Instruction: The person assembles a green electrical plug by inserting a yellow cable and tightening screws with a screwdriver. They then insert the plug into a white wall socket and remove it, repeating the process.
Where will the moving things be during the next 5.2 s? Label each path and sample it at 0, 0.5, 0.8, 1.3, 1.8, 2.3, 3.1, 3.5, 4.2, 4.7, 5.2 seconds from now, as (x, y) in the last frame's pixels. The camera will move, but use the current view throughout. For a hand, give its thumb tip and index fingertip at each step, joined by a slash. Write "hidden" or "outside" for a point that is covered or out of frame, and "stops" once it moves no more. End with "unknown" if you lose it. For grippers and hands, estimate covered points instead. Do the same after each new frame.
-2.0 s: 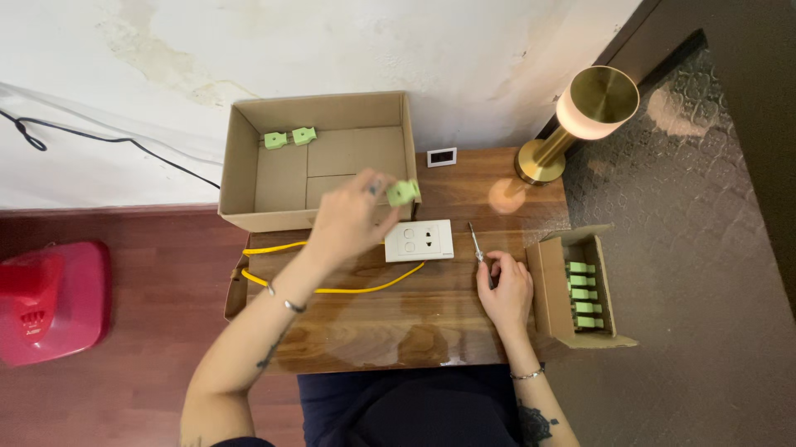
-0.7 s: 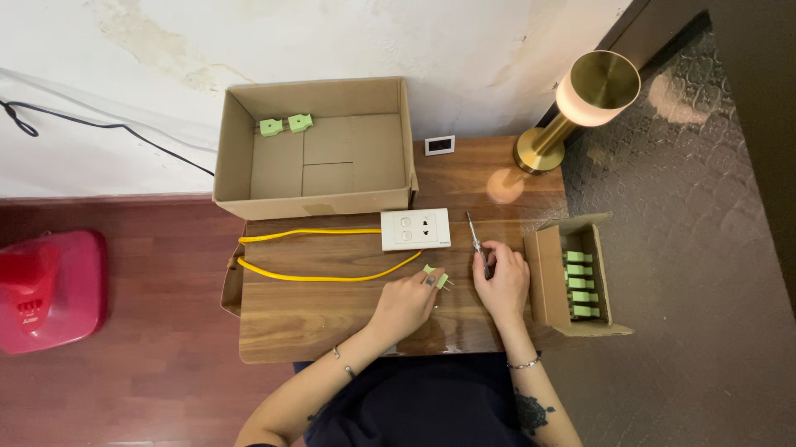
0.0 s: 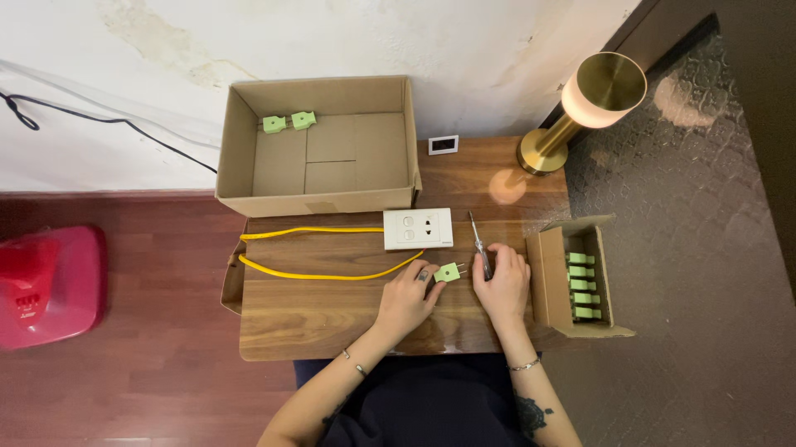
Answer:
clear-handled screwdriver: (479, 243) (479, 243) (481, 247) (486, 261) (467, 262) (464, 263) (457, 266) (461, 262) (455, 263) stops
right hand: (478, 259)/(489, 250) (475, 259)/(489, 258) (481, 259)/(492, 258) (477, 261)/(485, 257) (455, 258)/(465, 260) (450, 258)/(462, 261) (449, 267)/(451, 265) (462, 266)/(452, 238) (461, 260)/(446, 258) (446, 267)/(448, 261) (445, 267)/(448, 255)

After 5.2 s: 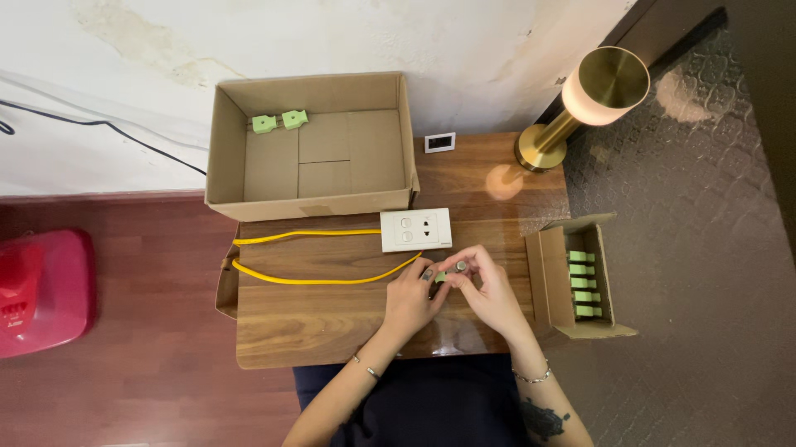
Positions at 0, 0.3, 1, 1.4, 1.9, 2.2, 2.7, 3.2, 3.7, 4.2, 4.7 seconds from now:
right hand: (446, 272)/(448, 259) (457, 266)/(446, 261) (462, 266)/(448, 257) (446, 272)/(447, 261) (451, 273)/(448, 253) (455, 269)/(450, 264) (448, 276)/(447, 265) (457, 273)/(453, 252) (464, 267)/(451, 254) (461, 268)/(448, 261) (451, 273)/(451, 266)

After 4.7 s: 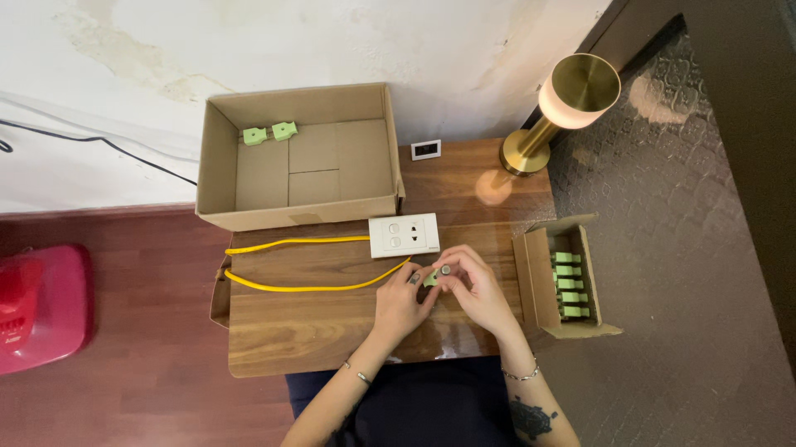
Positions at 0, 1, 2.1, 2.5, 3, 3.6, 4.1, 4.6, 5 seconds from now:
right hand: (435, 275)/(435, 269) (443, 273)/(434, 258) (430, 279)/(433, 267) (443, 270)/(429, 261) (430, 276)/(431, 266) (437, 276)/(432, 254) (431, 277)/(437, 266) (445, 267)/(434, 252) (444, 269)/(436, 252)

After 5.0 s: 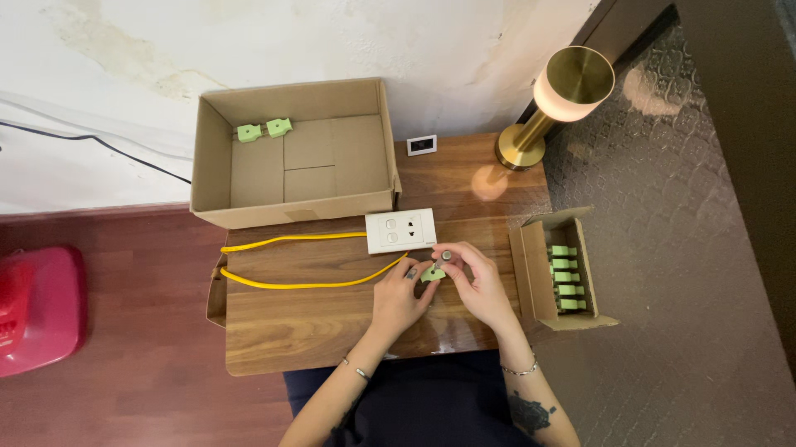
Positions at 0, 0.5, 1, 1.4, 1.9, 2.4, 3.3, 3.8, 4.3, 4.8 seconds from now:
clear-handled screwdriver: (442, 261) (479, 240) (469, 232) stops
green plug cover: hidden hidden hidden hidden hidden (429, 280) (430, 282) (443, 262) (441, 264) (438, 266)
left hand: (435, 284)/(432, 267) (435, 282)/(431, 266) (435, 283)/(431, 266) (435, 283)/(430, 264) (426, 295)/(426, 276) stops
right hand: (442, 264)/(433, 246) (480, 245)/(490, 242) (472, 252)/(476, 253) (455, 269)/(451, 256) (454, 267)/(443, 264) (434, 286)/(433, 270) (434, 289)/(434, 272) (448, 272)/(449, 255) (448, 272)/(444, 261) (447, 271)/(438, 263)

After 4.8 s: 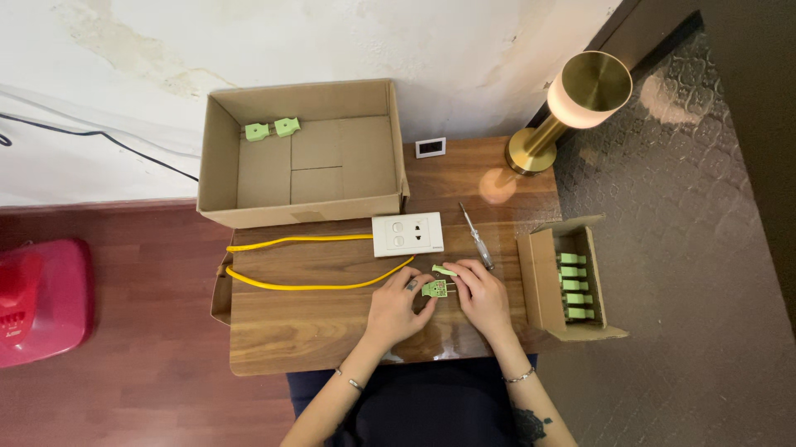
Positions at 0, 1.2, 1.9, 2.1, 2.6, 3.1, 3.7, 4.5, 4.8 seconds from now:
right hand: (453, 276)/(445, 268) (460, 273)/(455, 265) (456, 285)/(454, 282) (455, 286)/(453, 283) (454, 285)/(453, 284) (465, 279)/(465, 278) (452, 291)/(452, 288) (457, 286)/(457, 286) (461, 286)/(462, 284)

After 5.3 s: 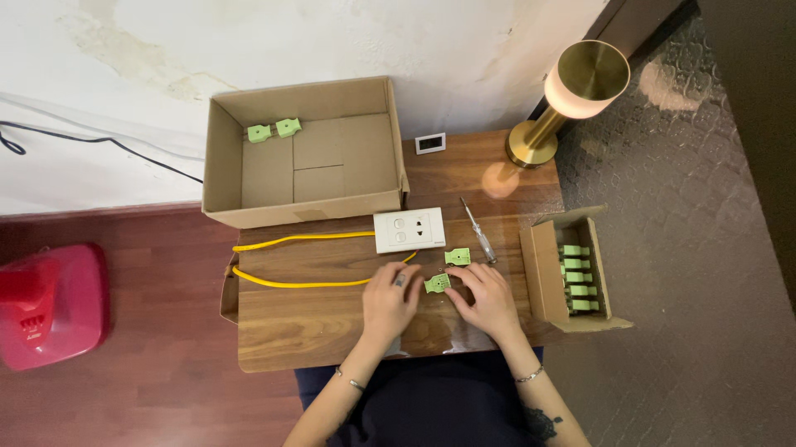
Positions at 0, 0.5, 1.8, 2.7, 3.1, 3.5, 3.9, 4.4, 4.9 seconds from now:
metal plug prong: hidden hidden hidden (457, 272) (447, 285) stops
left hand: (418, 280)/(418, 269) (411, 274)/(412, 273) (419, 287)/(418, 288) stops
right hand: (447, 289)/(447, 273) (444, 291)/(446, 274) (444, 293)/(447, 276) (461, 276)/(462, 274) (455, 284)/(454, 283) (458, 286)/(451, 289) (455, 287)/(452, 289) (467, 271)/(466, 269) (462, 272)/(461, 273)

